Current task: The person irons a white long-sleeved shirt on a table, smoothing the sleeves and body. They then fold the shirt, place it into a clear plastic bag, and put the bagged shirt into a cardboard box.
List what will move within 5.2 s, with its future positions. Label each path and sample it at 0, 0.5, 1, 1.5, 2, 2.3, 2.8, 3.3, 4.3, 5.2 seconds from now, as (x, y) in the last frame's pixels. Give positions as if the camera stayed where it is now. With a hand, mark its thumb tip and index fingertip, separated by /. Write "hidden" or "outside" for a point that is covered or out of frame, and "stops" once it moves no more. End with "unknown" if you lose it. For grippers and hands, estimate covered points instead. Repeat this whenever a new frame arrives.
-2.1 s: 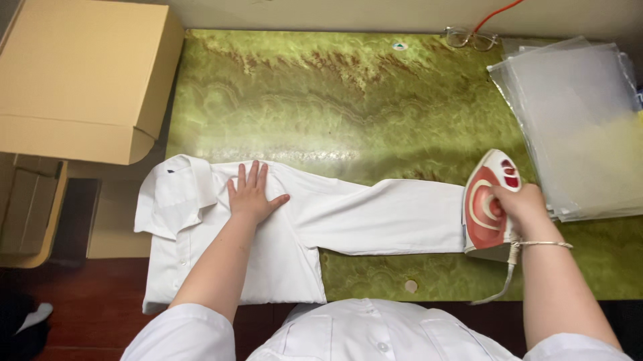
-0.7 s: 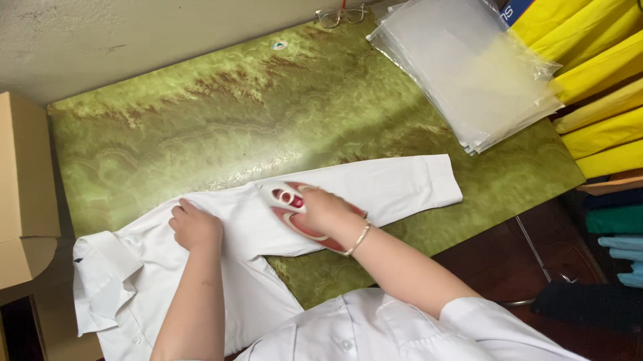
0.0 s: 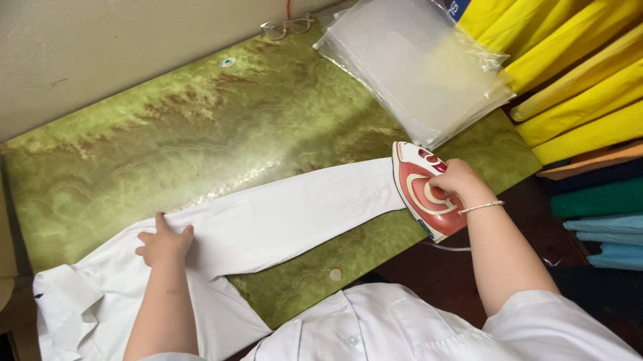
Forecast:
white long-sleeved shirt: (196, 276) (226, 248) (221, 252) (215, 252) (239, 205) (264, 180) (272, 202) (261, 188) (247, 171) (263, 183)
red and white iron: (425, 191) (518, 132) (528, 136) stops
left hand: (190, 225)/(160, 217) (213, 211)/(203, 219) (191, 217)/(187, 231) (244, 150)/(237, 139) (174, 170)/(150, 138) (144, 229)/(170, 225) (160, 233)/(165, 244) unknown
right hand: (431, 187)/(439, 181) (513, 153)/(536, 139) (486, 165)/(511, 186) (285, 190)/(281, 125) (221, 100)/(235, 59) (253, 16)/(269, 3) (309, 13)/(307, 9) unknown

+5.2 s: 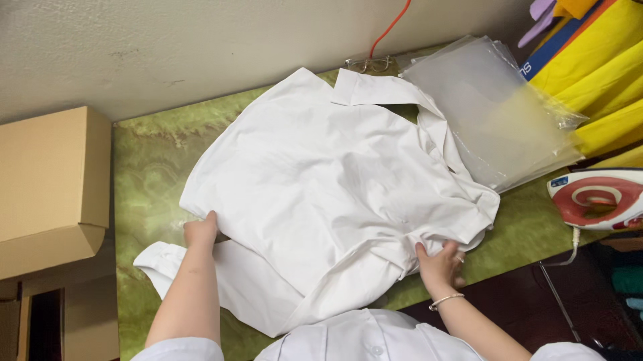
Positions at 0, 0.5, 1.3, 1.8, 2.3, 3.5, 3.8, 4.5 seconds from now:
white long-sleeved shirt: (321, 196) (309, 202) (284, 213) (303, 215) (303, 215) (331, 76) (272, 133) (298, 184)
left hand: (218, 213)/(198, 223) (187, 209)/(191, 210) (165, 296)/(169, 285) (162, 295)/(160, 300) (155, 299)/(159, 306) outside (80, 266)/(86, 249) (164, 294)/(178, 290)
right hand: (418, 244)/(441, 246) (405, 237)/(419, 236) (413, 196)/(415, 196) (454, 183)/(447, 178) (421, 205)/(431, 215) outside (478, 134)/(462, 135) (424, 239)/(416, 228)

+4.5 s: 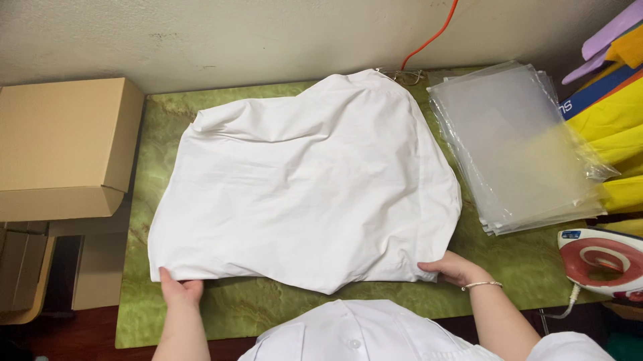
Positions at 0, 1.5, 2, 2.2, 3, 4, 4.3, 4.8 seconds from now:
white long-sleeved shirt: (306, 186) (321, 194) (311, 180) (309, 177) (320, 178) stops
left hand: (168, 262)/(181, 261) (270, 263)/(285, 245) (207, 197)/(220, 187) (218, 219)/(218, 222) (191, 269)/(196, 264) (180, 229)/(185, 229) (198, 236)/(187, 232) (273, 212)/(280, 197)
right hand: (418, 264)/(414, 250) (433, 211)/(437, 203) (412, 189)/(412, 179) (410, 211)/(419, 193) (434, 207)/(440, 195) (459, 205)/(461, 205) (455, 211)/(459, 216) (434, 213)/(444, 205)

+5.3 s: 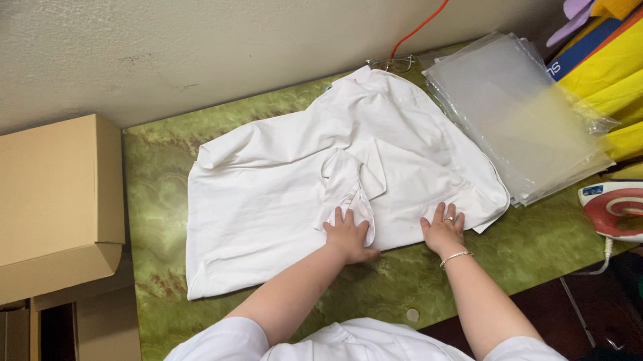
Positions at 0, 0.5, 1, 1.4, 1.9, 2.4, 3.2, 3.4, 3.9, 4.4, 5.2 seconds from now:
white long-sleeved shirt: (337, 183) (338, 183) (339, 178) (340, 179) (342, 178) (341, 182) (338, 189) (337, 189) (330, 212) (336, 210) (339, 207)
left hand: (380, 249)/(363, 225) (273, 173)/(270, 170) (209, 259)/(204, 260) (214, 262)/(195, 253) (208, 261)/(194, 234) (213, 249)/(218, 236) (213, 253)/(208, 242) (275, 242)/(266, 225) (270, 265)/(262, 262) (291, 202)/(276, 191) (204, 182)/(179, 193)
right hand: (423, 216)/(442, 205) (408, 209)/(418, 195) (379, 186)/(377, 189) (383, 213)/(385, 213) (400, 212)/(407, 210) (416, 203)/(439, 210) (453, 216)/(468, 202) (410, 207)/(414, 189) (421, 206)/(418, 195) (415, 130)/(412, 120) (414, 116)/(415, 112)

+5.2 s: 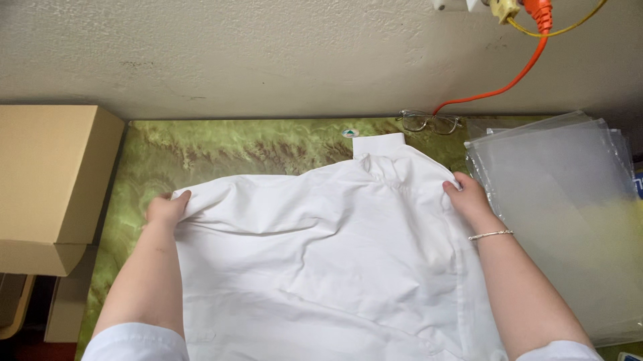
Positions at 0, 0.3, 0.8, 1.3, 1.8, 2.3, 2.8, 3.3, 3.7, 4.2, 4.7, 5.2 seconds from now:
white long-sleeved shirt: (327, 261) (328, 261) (322, 265) (327, 269) (315, 265) (313, 288) (312, 293) (310, 295) (313, 292) (316, 300) (318, 297) (315, 302)
left hand: (194, 193)/(170, 196) (195, 199)/(191, 189) (144, 172)/(142, 178) (185, 203)/(176, 180) (135, 193)/(135, 189) (143, 287)/(145, 275) (146, 319)/(143, 300) (149, 300)/(142, 288) (175, 270)/(163, 246) (152, 264)/(167, 223) (169, 243)/(168, 234) (136, 240)/(135, 243)
right hand: (445, 184)/(448, 177) (462, 180)/(463, 169) (488, 171)/(489, 166) (470, 191)/(469, 181) (499, 198)/(503, 192) (470, 298)/(477, 282) (469, 326)/(464, 310) (480, 300)/(487, 285) (461, 266)/(452, 244) (465, 285)/(456, 248) (483, 277)/(488, 280) (487, 266)/(517, 275)

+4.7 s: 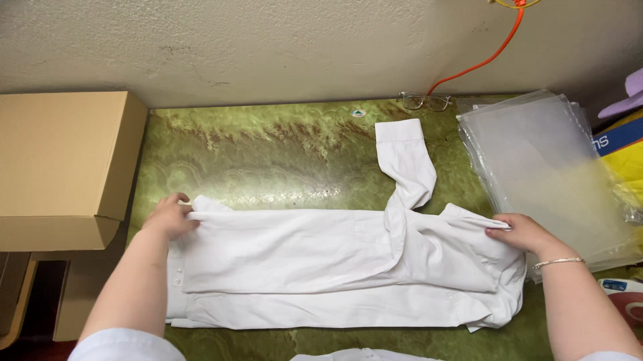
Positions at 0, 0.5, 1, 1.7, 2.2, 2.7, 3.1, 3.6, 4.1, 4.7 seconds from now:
white long-sleeved shirt: (342, 263) (341, 265) (327, 264) (332, 263) (360, 276) (345, 272) (345, 276) (348, 270) (342, 270) (337, 272)
left hand: (198, 222)/(194, 216) (168, 219)/(166, 223) (185, 226)/(178, 225) (392, 202)/(377, 208) (205, 220)/(224, 199) (158, 281)/(168, 281) (175, 271)/(160, 256) (209, 264)/(190, 262) (193, 236)/(194, 233) (173, 243)/(174, 246)
right hand: (485, 231)/(489, 234) (488, 220)/(513, 224) (382, 209)/(396, 205) (381, 287)/(361, 264) (400, 306)/(383, 284) (431, 258)/(425, 243) (436, 220)/(440, 227) (377, 264)/(389, 245) (372, 290)/(376, 279) (385, 286)/(387, 284)

